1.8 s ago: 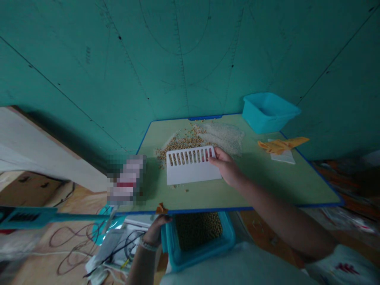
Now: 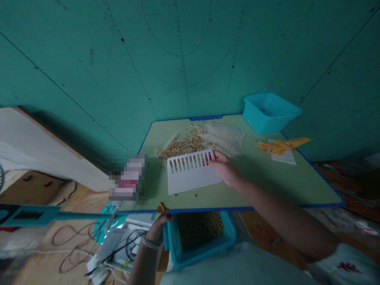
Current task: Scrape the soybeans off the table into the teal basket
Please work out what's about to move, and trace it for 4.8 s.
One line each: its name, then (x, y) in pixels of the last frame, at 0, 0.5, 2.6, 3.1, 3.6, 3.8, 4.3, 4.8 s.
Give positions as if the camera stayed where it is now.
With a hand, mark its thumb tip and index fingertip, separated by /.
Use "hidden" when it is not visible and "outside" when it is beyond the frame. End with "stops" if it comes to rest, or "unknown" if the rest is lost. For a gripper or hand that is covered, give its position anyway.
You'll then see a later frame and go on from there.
white slotted plastic scraper: (194, 173) (194, 175) (226, 185) (216, 183) (195, 198) (187, 193) (197, 181) (219, 178)
right hand: (208, 163)/(207, 158) (208, 164)/(206, 159) (241, 174)/(238, 168) (236, 180)/(236, 180) (208, 192)/(207, 189) (197, 190)/(195, 185) (208, 179)/(208, 173) (229, 176)/(232, 172)

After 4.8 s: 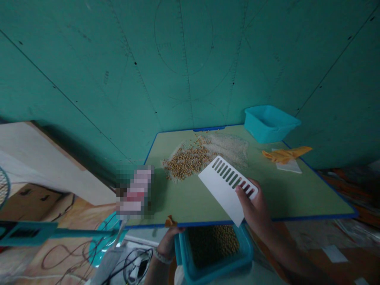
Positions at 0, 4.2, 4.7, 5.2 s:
white slotted plastic scraper: (228, 188) (214, 171) (214, 177) (213, 176)
right hand: (238, 186)/(240, 182) (226, 168)/(224, 166) (225, 176)/(223, 172) (225, 175)/(223, 172)

